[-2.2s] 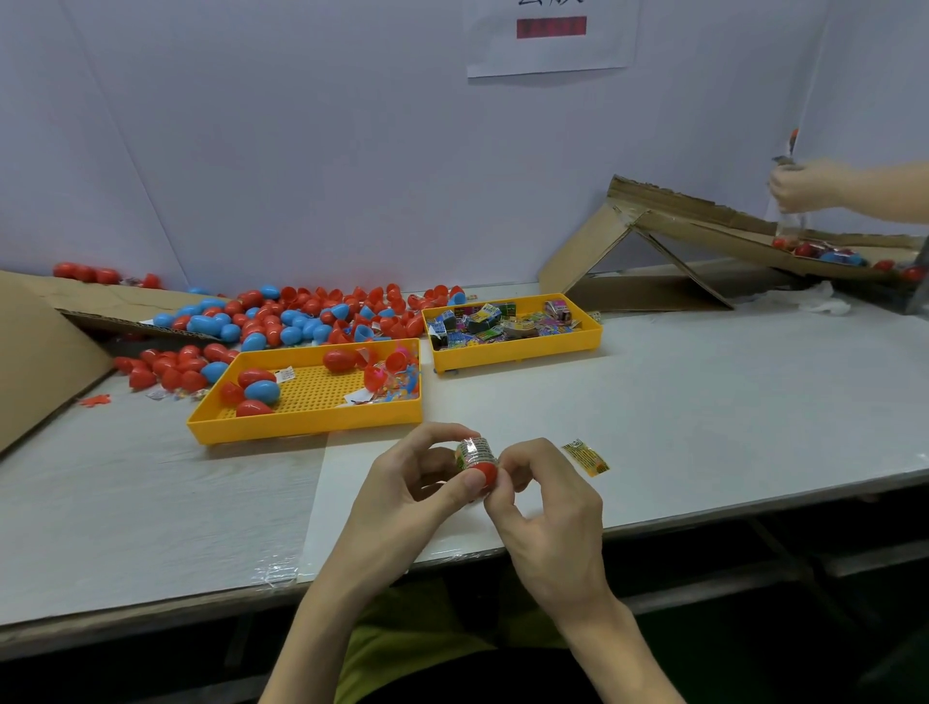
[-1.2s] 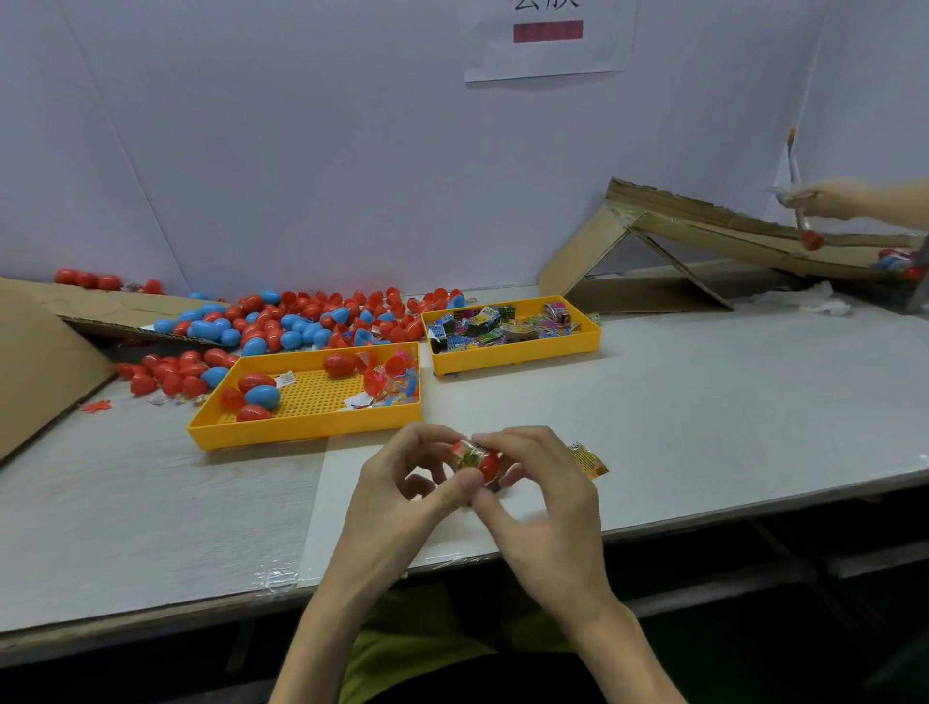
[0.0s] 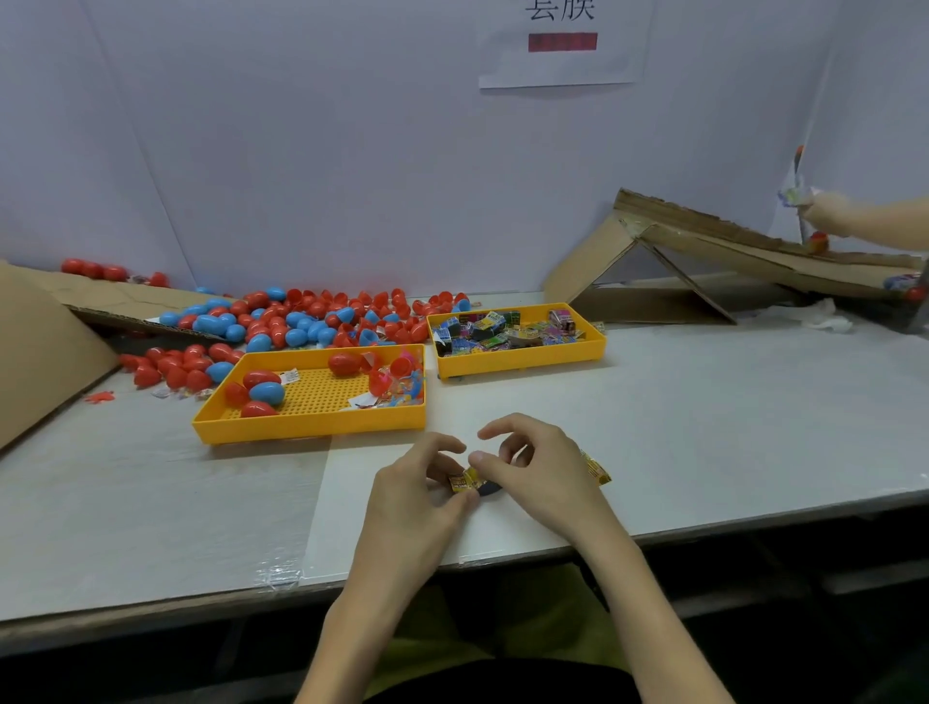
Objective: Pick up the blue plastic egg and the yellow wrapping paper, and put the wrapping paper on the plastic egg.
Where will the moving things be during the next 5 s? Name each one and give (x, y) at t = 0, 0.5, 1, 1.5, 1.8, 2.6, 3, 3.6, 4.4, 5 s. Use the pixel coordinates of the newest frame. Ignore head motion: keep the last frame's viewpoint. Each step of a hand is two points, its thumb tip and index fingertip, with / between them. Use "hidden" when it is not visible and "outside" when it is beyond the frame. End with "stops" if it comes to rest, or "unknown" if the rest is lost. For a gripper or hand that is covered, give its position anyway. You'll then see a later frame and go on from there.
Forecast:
yellow wrapper sleeve: (470, 479) (481, 474) (489, 452) (481, 471) (474, 463) (475, 476) (468, 477) (460, 482) (467, 487) (490, 462)
left hand: (477, 489)/(470, 449) (478, 489)/(470, 451) (494, 461)/(478, 442) (467, 459)/(473, 465) (467, 462)/(469, 453) (482, 476)/(468, 485) (469, 465)/(456, 468) (473, 475)/(460, 463) (479, 472)/(470, 464) (276, 367)/(263, 345)
right hand: (470, 451)/(474, 435) (494, 450)/(484, 432) (500, 431)/(505, 410) (496, 428)/(492, 417) (467, 455)/(482, 461) (474, 469)/(484, 469) (465, 480)/(479, 490) (459, 485)/(469, 483) (475, 476)/(471, 481) (491, 441)/(489, 449)

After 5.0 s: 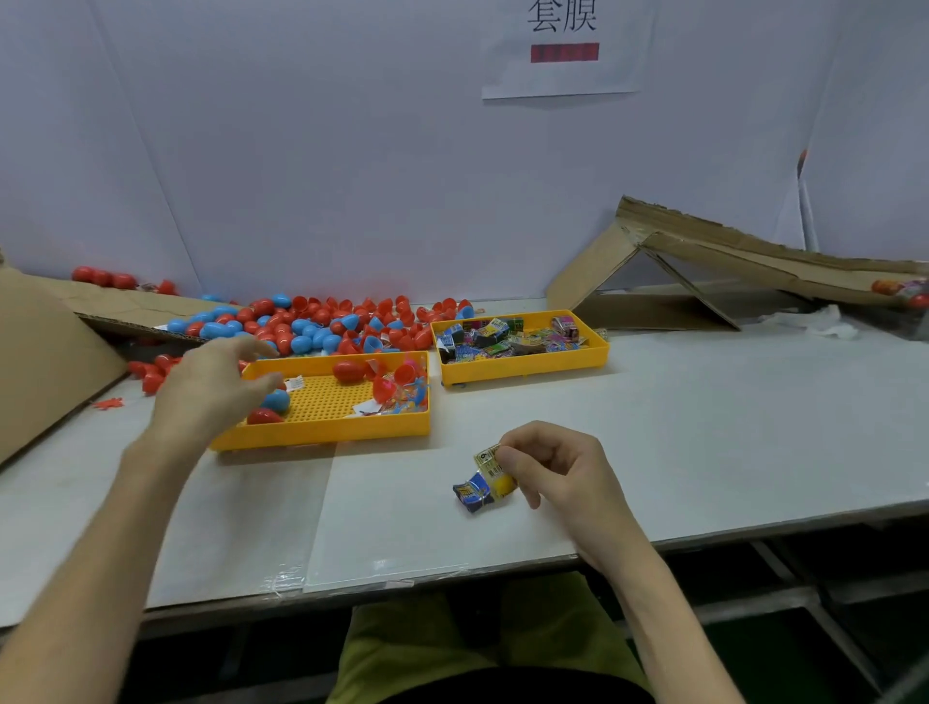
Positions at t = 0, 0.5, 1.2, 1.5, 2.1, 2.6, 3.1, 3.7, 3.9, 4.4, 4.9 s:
blue plastic egg: (276, 401) (283, 368) (449, 441) (457, 447) (467, 454) (476, 464) (473, 472) stops
yellow wrapper sleeve: (493, 470) (498, 457) (509, 439) (520, 456) (508, 449) (496, 461) (493, 469) stops
left hand: (282, 375)/(269, 353) (310, 376)/(287, 340) (455, 456)/(451, 417) (435, 433)/(468, 421) (441, 430)/(476, 432) (465, 445)/(482, 450) (454, 441)/(477, 458) (467, 450)/(477, 452) stops
right hand: (495, 449)/(492, 457) (499, 442)/(494, 434) (512, 440)/(511, 424) (513, 434)/(518, 419) (513, 445)/(515, 422) (497, 459)/(500, 437) (493, 468)/(500, 446) (490, 462)/(489, 459) stops

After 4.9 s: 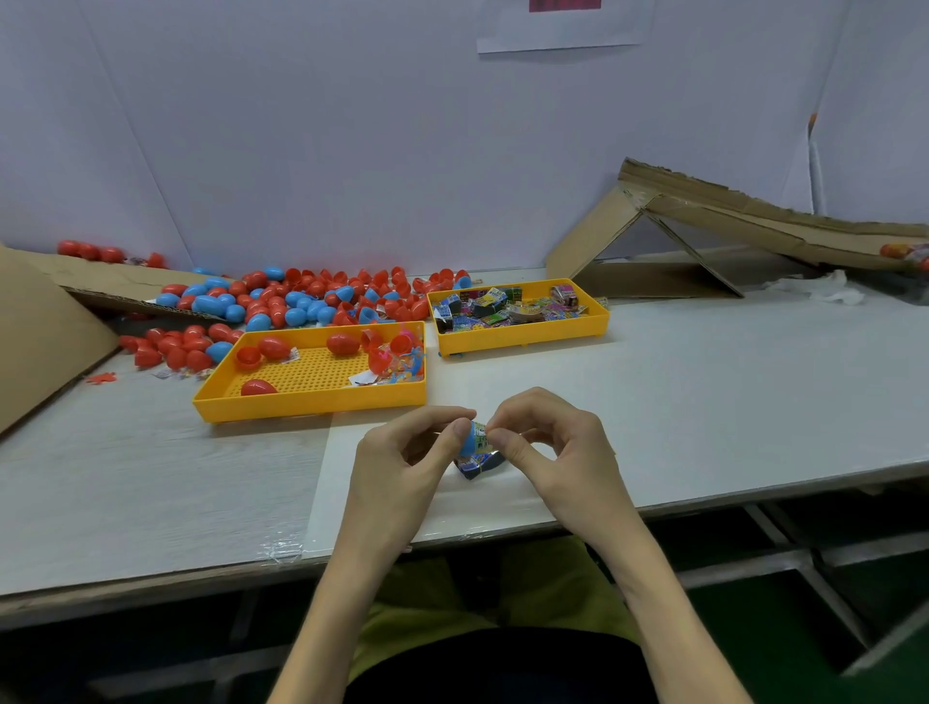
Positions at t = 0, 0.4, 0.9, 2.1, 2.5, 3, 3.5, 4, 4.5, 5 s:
blue plastic egg: (472, 438) (472, 441) (468, 443) (486, 402) (497, 410) (501, 411) (503, 413) (497, 414) stops
yellow wrapper sleeve: (483, 438) (480, 439) (481, 440) (486, 382) (503, 393) (504, 392) (502, 391) (494, 401) (485, 398) (494, 403)
left hand: (464, 423)/(478, 415) (470, 426)/(476, 419) (463, 423)/(475, 416) (474, 389)/(476, 386) (506, 421)/(488, 389) (504, 419)/(492, 397) (481, 411)/(485, 394) (479, 408)/(501, 399) (469, 400)/(503, 390) (478, 405)/(516, 400)
right hand: (487, 430)/(485, 432) (483, 436)/(482, 436) (487, 429)/(485, 427) (473, 430)/(491, 380) (504, 435)/(516, 395) (500, 437)/(523, 396) (500, 438)/(524, 391) (502, 447)/(525, 397) (495, 440)/(508, 398) (503, 444)/(512, 403)

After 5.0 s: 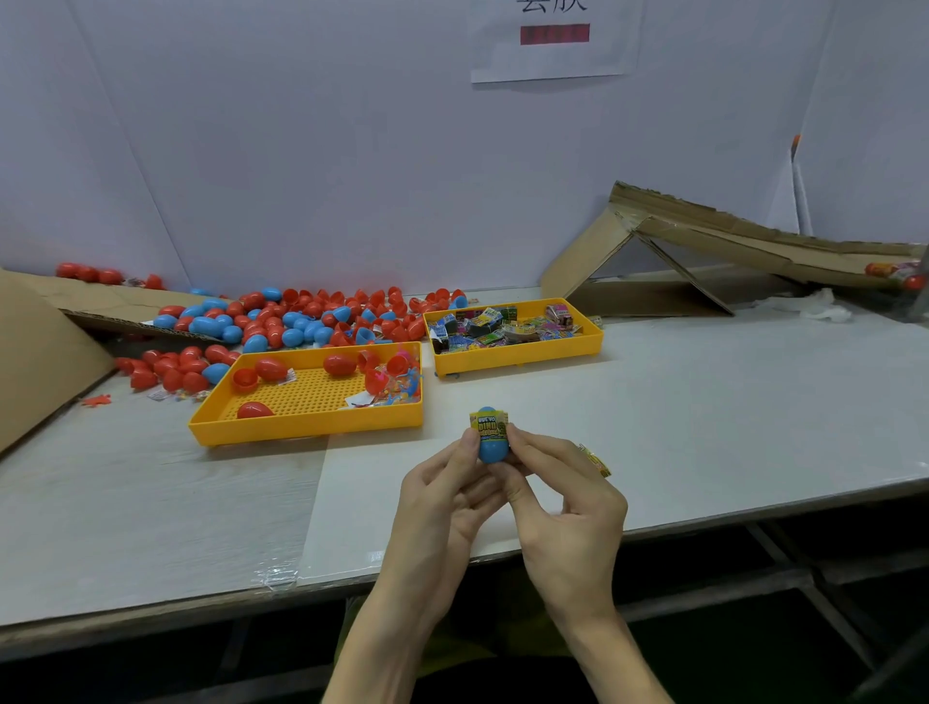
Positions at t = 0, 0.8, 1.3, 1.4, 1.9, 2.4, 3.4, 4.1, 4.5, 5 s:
blue plastic egg: (491, 437) (486, 436) (481, 443) (480, 445) (474, 448) (483, 451) (483, 442) (495, 445) (498, 448) (534, 418)
yellow wrapper sleeve: (489, 425) (486, 435) (480, 439) (480, 440) (474, 441) (483, 442) (487, 440) (493, 445) (495, 448) (540, 421)
left hand: (474, 428)/(511, 422) (473, 438)/(509, 426) (466, 434)/(487, 412) (462, 439)/(487, 413) (454, 439)/(485, 424) (459, 443)/(487, 424) (453, 432)/(503, 426) (483, 447)/(479, 440) (479, 450)/(478, 444) (479, 448)/(466, 393)
right hand: (499, 466)/(507, 425) (502, 463)/(506, 423) (488, 468)/(494, 429) (485, 470)/(500, 426) (487, 466)/(497, 427) (507, 457)/(508, 450) (539, 443)/(527, 431) (505, 451)/(508, 424) (501, 456)/(508, 433) (548, 428)/(547, 403)

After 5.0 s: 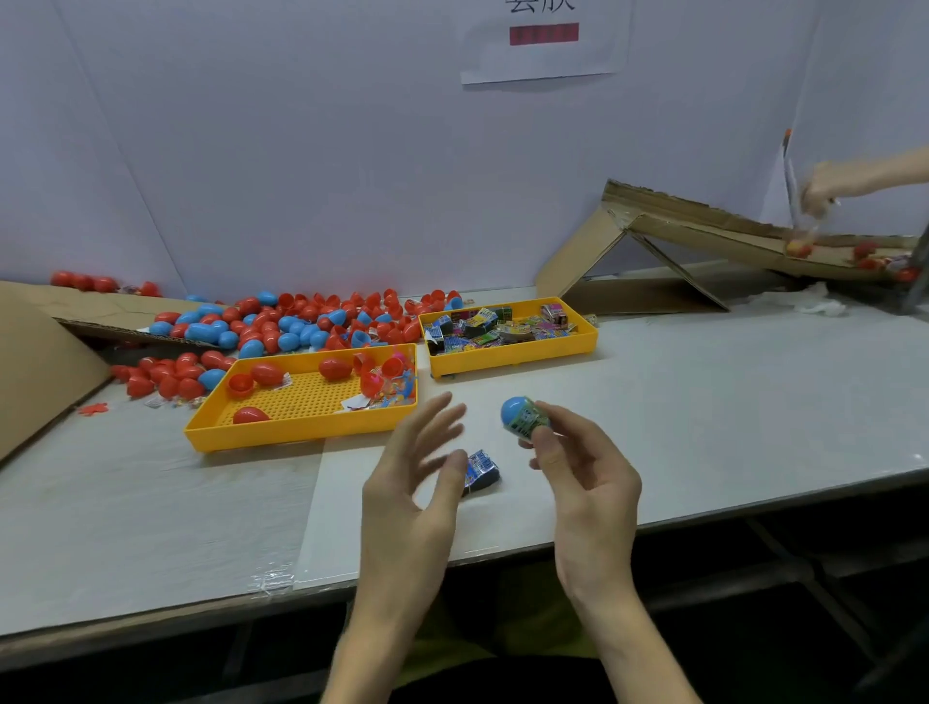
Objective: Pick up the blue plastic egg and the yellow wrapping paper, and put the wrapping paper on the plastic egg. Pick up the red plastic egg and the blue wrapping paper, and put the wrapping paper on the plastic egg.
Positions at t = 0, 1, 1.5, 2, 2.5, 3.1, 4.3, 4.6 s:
blue plastic egg: (524, 418) (787, 233) hidden hidden hidden hidden hidden hidden
yellow wrapper sleeve: (530, 421) (789, 230) hidden hidden hidden hidden hidden hidden
blue wrapper sleeve: (479, 469) (479, 469) (465, 479) (479, 466) (468, 489) (446, 466) (446, 479) (444, 478)
left hand: (472, 448)/(458, 394) (468, 490)/(466, 448) (465, 494)/(460, 440) (465, 491)/(452, 445) (465, 455)/(469, 468) (440, 460)/(443, 464) (448, 468)/(437, 462) (446, 466)/(441, 460)
right hand: (540, 427)/(539, 403) (523, 387)/(508, 389) (463, 452)/(472, 436) (496, 434)/(486, 423) (470, 458)/(469, 421) (439, 470)/(464, 461) (444, 470)/(447, 471) (445, 474)/(450, 477)

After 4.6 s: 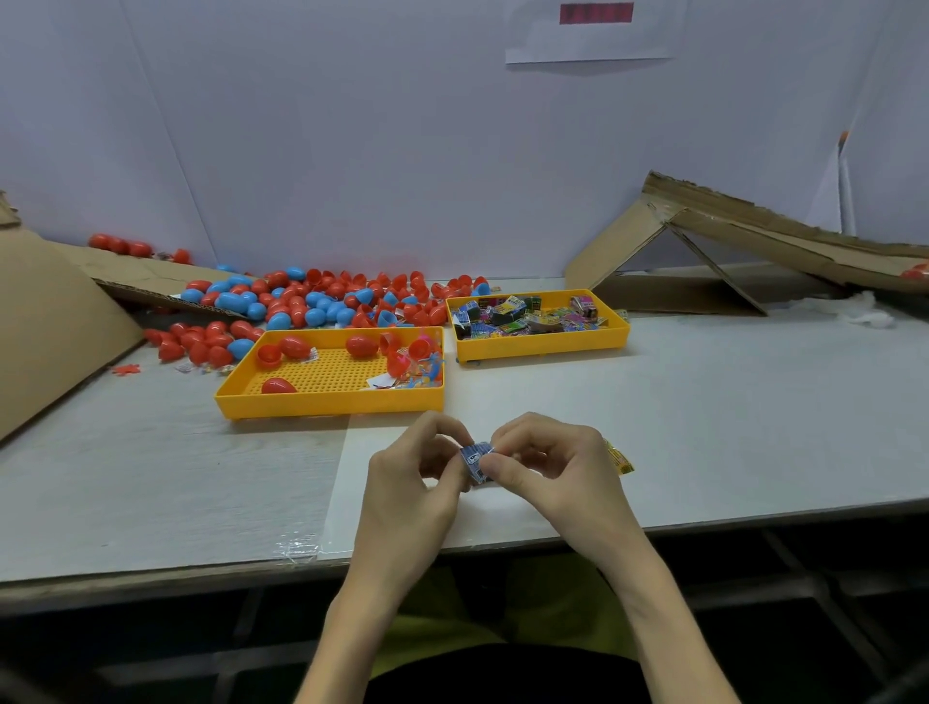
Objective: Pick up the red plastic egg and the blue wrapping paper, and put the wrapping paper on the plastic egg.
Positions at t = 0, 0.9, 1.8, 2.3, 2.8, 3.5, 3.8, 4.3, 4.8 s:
red plastic egg: (361, 347) (361, 347) (441, 425) (476, 438) (473, 439) stops
blue wrapper sleeve: (478, 462) (497, 447) (509, 430) (503, 431) (500, 431) (494, 439) stops
left hand: (474, 451)/(471, 444) (353, 338)/(357, 315) (460, 448)/(444, 398) (499, 455)/(488, 411) (483, 452)/(482, 412) (488, 461)/(479, 421) stops
right hand: (475, 459)/(481, 461) (495, 433)/(495, 433) (522, 423)/(509, 415) (512, 426)/(503, 417) (500, 431)/(502, 420) (505, 439)/(493, 446) (507, 438)/(486, 444) (501, 433)/(489, 438) (498, 437)/(487, 438)

